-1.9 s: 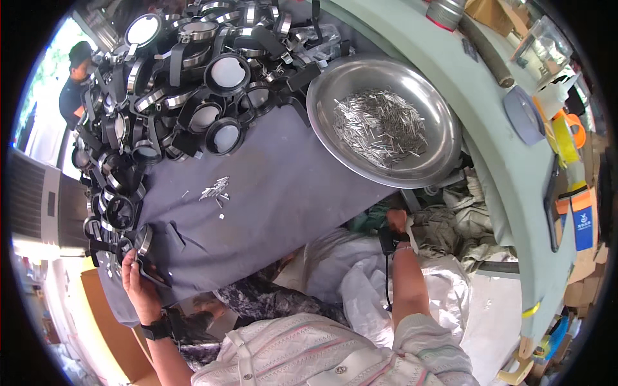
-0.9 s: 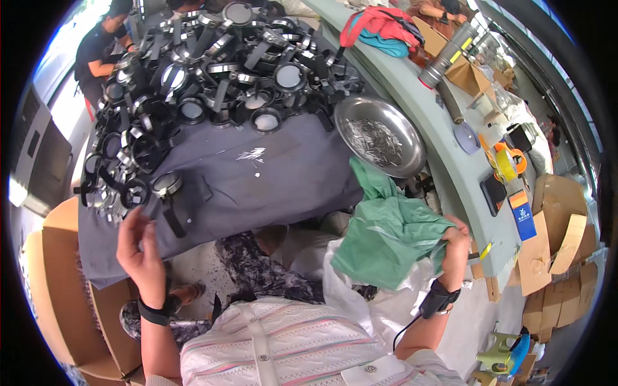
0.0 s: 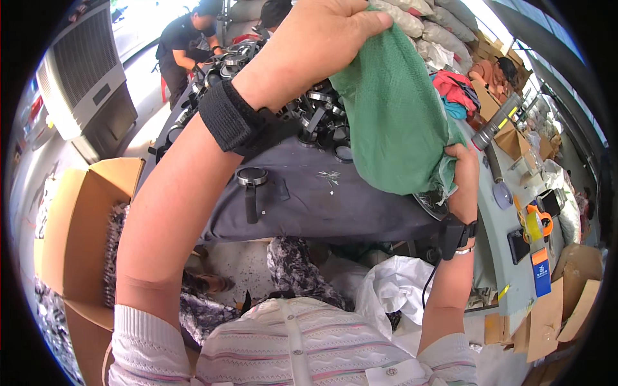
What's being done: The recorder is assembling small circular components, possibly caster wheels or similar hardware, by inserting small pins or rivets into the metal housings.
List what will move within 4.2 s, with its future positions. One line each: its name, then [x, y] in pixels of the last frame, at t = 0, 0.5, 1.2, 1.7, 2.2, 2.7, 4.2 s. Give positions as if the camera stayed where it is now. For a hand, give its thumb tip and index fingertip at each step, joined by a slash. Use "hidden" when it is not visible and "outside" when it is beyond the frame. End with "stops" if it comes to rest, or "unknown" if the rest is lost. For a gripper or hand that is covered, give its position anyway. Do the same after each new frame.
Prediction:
green woven bag: [394, 116] [365, 183] [361, 206] [375, 186] [373, 194] [382, 201] [387, 188]
left hand: [393, 30]/[376, 35] [379, 140]/[384, 118] [388, 276]/[407, 265] [345, 157]/[352, 149] [390, 184]/[397, 172] [389, 190]/[396, 178] [336, 193]/[324, 145]
right hand: [449, 149]/[441, 136] [406, 173]/[398, 165] [386, 207]/[379, 209] [362, 213]/[358, 212] [371, 206]/[367, 197] [362, 206]/[359, 190] [372, 159]/[370, 145]

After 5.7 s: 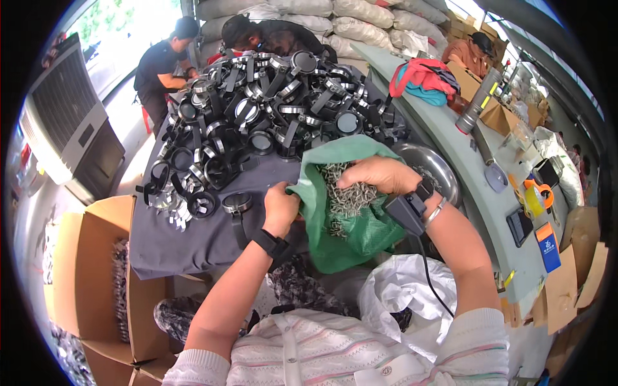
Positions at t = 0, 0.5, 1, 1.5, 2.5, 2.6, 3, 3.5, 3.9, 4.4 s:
green woven bag: [348, 207] [341, 206] [342, 206] [341, 191] [343, 194] [343, 194] [339, 194] stops
clump of small metal springs: [350, 189] [349, 188] [347, 188] [353, 190] [364, 194] [363, 195] [360, 195] [352, 193] [351, 193] [375, 199]
left hand: [295, 195]/[298, 187] [292, 197]/[295, 189] [290, 197]/[291, 189] [344, 236]/[354, 233] [323, 188]/[323, 174] [328, 190]/[330, 178] [325, 184]/[327, 182] [324, 187]/[325, 185] [325, 188]/[326, 187] [315, 183]/[317, 180]
right hand: [342, 187]/[332, 180] [344, 183]/[333, 166] [344, 170]/[333, 166] [345, 171]/[335, 169] [360, 177]/[353, 181] [359, 178]/[352, 180] [351, 179]/[345, 179] [339, 174]/[336, 169] [338, 185]/[334, 184] [365, 194]/[354, 189]

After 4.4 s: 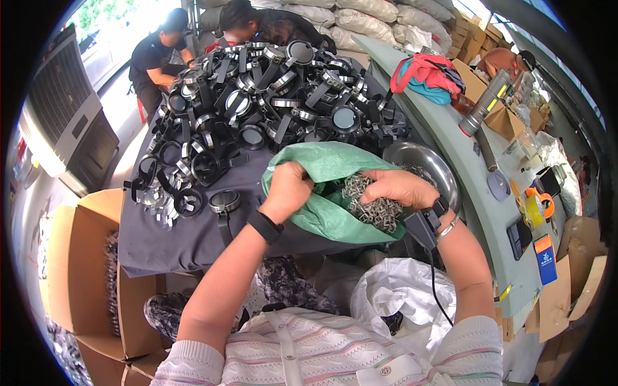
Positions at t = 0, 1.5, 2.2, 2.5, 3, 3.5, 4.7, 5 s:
green woven bag: [333, 193] [340, 212] [366, 149] [395, 134] [368, 286] [315, 266] stops
clump of small metal springs: [373, 203] [263, 175] [254, 181] [251, 183] [245, 188] stops
steel-rimmed lid with black handle: [224, 203] [224, 203] [224, 203] [224, 203] [224, 203] [224, 203] [225, 207] [224, 219]
left hand: [310, 182]/[313, 179] [334, 245]/[349, 231] [287, 115]/[300, 108] [264, 84]/[286, 51] [350, 273]/[358, 274] [302, 284]/[305, 280] [240, 229]/[229, 206] [242, 229]/[237, 215]
right hand: [363, 199]/[351, 191] [259, 151]/[266, 155] [427, 110]/[421, 99] [487, 84]/[476, 59] [388, 238]/[380, 241] [300, 276]/[302, 274] [230, 207]/[232, 202] [168, 180]/[169, 167]

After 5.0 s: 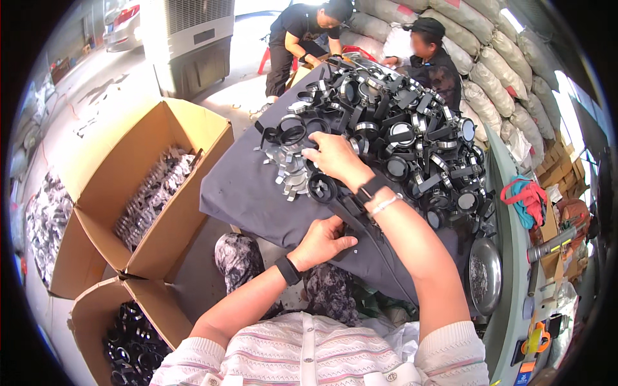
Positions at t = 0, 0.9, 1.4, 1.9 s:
black ring lid: [323, 187] [332, 116] [337, 118] [337, 118]
left hand: [354, 239]/[355, 224] [352, 240]/[357, 216] [352, 240]/[355, 227] [346, 236]/[347, 209]
right hand: [308, 153]/[314, 142] [307, 149]/[300, 145] [288, 171]/[288, 167] [371, 205]/[374, 204]

